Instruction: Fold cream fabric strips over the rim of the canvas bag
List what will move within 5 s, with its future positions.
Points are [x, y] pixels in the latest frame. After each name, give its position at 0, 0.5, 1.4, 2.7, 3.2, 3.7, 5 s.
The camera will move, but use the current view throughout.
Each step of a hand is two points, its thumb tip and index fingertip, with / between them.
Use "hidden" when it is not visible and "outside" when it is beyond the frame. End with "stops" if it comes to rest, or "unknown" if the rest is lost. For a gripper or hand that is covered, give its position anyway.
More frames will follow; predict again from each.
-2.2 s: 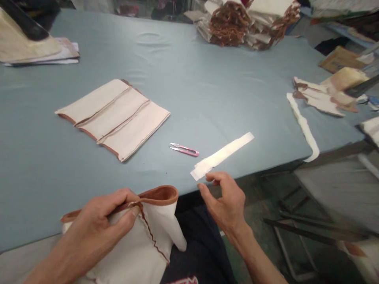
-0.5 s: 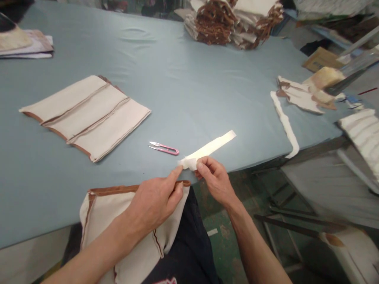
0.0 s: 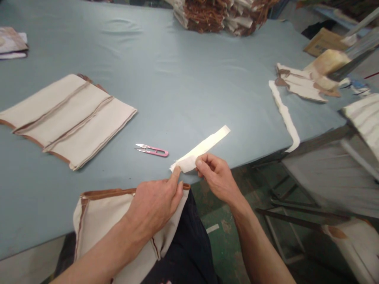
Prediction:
cream canvas bag with brown lining: [131, 245] [133, 250] [126, 248] [105, 269] [85, 262] [98, 253] [103, 246]
cream fabric strip: [203, 148] [200, 152] [194, 159] [178, 161] [169, 176] [178, 168] [194, 160]
left hand: [177, 184]/[177, 169] [181, 185]/[173, 184] [162, 179]/[160, 189] [126, 197]/[122, 206] [152, 210]/[155, 190] [158, 198]/[154, 184] [155, 191]/[156, 175]
right hand: [196, 159]/[199, 170] [189, 166]/[192, 177] [210, 154]/[207, 163] [187, 156]/[181, 161] [173, 171]/[174, 178] [188, 162]/[185, 168] [217, 138]/[214, 151]

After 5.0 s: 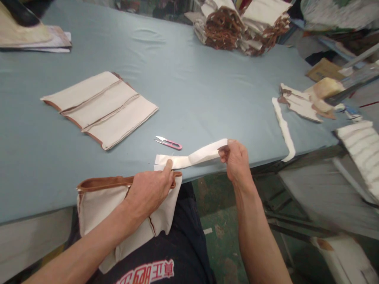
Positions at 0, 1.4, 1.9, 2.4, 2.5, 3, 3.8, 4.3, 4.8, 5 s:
cream canvas bag with brown lining: [124, 213] [126, 205] [120, 216] [103, 240] [97, 242] [73, 253] [87, 239] [95, 230] [91, 240] [93, 239]
cream fabric strip: [204, 154] [256, 135] [256, 148] [132, 199] [125, 203] [126, 236] [137, 210] [142, 227] [134, 234] [136, 231]
left hand: [169, 176]/[170, 164] [168, 175]/[167, 159] [166, 174]/[166, 164] [158, 220]/[168, 209] [147, 216]/[165, 193] [113, 230]/[143, 221] [129, 221]/[149, 211] [134, 241]/[137, 262] [126, 256]/[137, 277] [128, 254]/[135, 275]
right hand: [227, 137]/[223, 148] [290, 109]/[282, 114] [291, 82]/[269, 107] [113, 65]/[136, 127] [111, 87]/[132, 137] [154, 196]/[160, 196] [138, 215]/[142, 215] [185, 224]/[187, 224] [126, 238]/[131, 250] [127, 231]/[132, 240]

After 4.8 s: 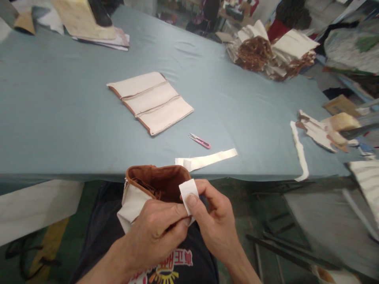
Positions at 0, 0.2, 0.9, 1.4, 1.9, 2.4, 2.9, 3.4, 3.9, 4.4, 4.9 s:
cream canvas bag with brown lining: [154, 196] [155, 195] [159, 195] [161, 192] [160, 195] [160, 196] [162, 199] [157, 205] [147, 224] [139, 237] [127, 254]
cream fabric strip: [189, 197] [190, 196] [201, 193] [191, 205] [190, 215] [190, 212] [198, 208] [174, 191] [168, 170] [203, 124] [249, 240]
left hand: [182, 212]/[190, 230] [183, 212]/[187, 229] [185, 209]/[195, 213] [192, 200]/[191, 201] [188, 211]/[186, 199] [187, 205]/[174, 209] [174, 186]/[173, 195] [151, 167]/[162, 192] [155, 200]/[151, 203] unknown
right hand: [189, 196]/[190, 207] [189, 192]/[187, 202] [202, 185]/[195, 194] [188, 194]/[183, 180] [183, 203]/[172, 193] [193, 190]/[180, 194] [200, 183]/[199, 194] [176, 189]/[176, 194] [165, 166]/[172, 177] [199, 111]/[197, 138] [260, 245]/[251, 253]

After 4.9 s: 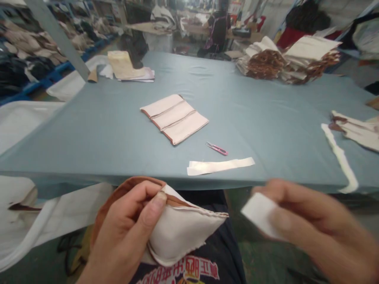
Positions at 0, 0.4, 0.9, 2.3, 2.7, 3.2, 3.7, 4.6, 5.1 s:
cream canvas bag with brown lining: [166, 225] [169, 212] [167, 213] [173, 216] [173, 218] [172, 219] [173, 219] [169, 223] [161, 219]
cream fabric strip: [262, 215] [179, 199] [178, 203] [186, 213] [188, 214] [186, 217] [189, 219] [183, 225] [183, 222]
left hand: [165, 198]/[165, 212] [170, 189]/[172, 207] [168, 187]/[165, 208] [167, 192]/[165, 213] [171, 207]/[171, 212] [168, 206]/[172, 212] [166, 207]/[171, 211] [174, 203]/[172, 214] [166, 196]/[164, 206]
right hand: [266, 209]/[267, 232] [176, 199]/[184, 208] [169, 198]/[182, 201] [167, 203]/[184, 204] [167, 203]/[182, 204] [168, 203]/[181, 204] [168, 203]/[181, 204] [173, 198]/[183, 213] [196, 243]/[218, 254]

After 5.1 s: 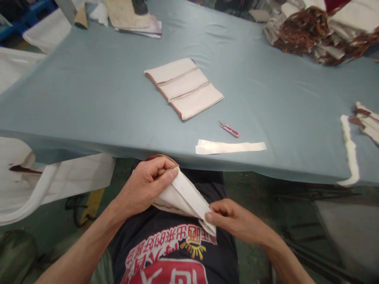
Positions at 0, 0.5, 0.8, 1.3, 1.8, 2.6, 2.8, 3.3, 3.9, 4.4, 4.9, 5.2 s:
cream canvas bag with brown lining: [172, 193] [178, 194] [178, 193] [177, 184] [171, 180] [175, 185] [181, 194] [186, 206] [173, 196] [170, 199] [178, 197] [181, 195]
cream fabric strip: [192, 197] [198, 198] [190, 185] [185, 178] [187, 180] [197, 208] [196, 205] [199, 225] [185, 216] [183, 220] [186, 211] [189, 215]
left hand: [177, 171]/[175, 181] [183, 181]/[186, 191] [183, 181]/[181, 192] [182, 174]/[184, 183] [184, 181]/[186, 189] [198, 196]/[199, 208] [189, 187]/[190, 197] [184, 185]/[184, 199] [171, 173]/[179, 193] [175, 192]/[166, 203] [174, 187]/[175, 195] [171, 193]/[179, 196]
right hand: [203, 217]/[222, 226] [203, 190]/[204, 171] [171, 188]/[177, 161] [185, 179]/[185, 182] [184, 189]/[190, 193] [180, 219]/[179, 216] [190, 231]/[201, 211] [172, 234]/[173, 176] [164, 200]/[197, 186] [169, 201]/[193, 199] [191, 189]/[195, 195] [194, 194]/[200, 197]

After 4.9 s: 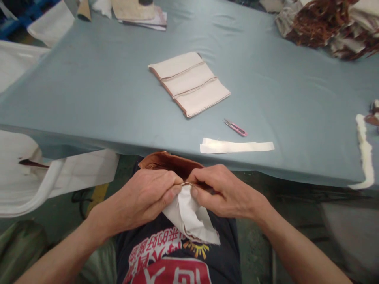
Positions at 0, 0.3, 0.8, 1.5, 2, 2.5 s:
cream canvas bag with brown lining: [182, 197] [185, 196] [186, 191] [185, 187] [187, 194] [180, 196]
cream fabric strip: [191, 213] [193, 216] [195, 208] [194, 210] [200, 226] [191, 216]
left hand: [178, 187]/[179, 196] [175, 193]/[183, 197] [178, 193]/[187, 192] [190, 186]/[175, 202] [184, 202]/[171, 212] [183, 202]/[163, 210]
right hand: [196, 190]/[200, 196] [199, 196]/[205, 199] [197, 194]/[203, 196] [200, 189]/[199, 197] [201, 202]/[203, 214] [186, 197]/[188, 202]

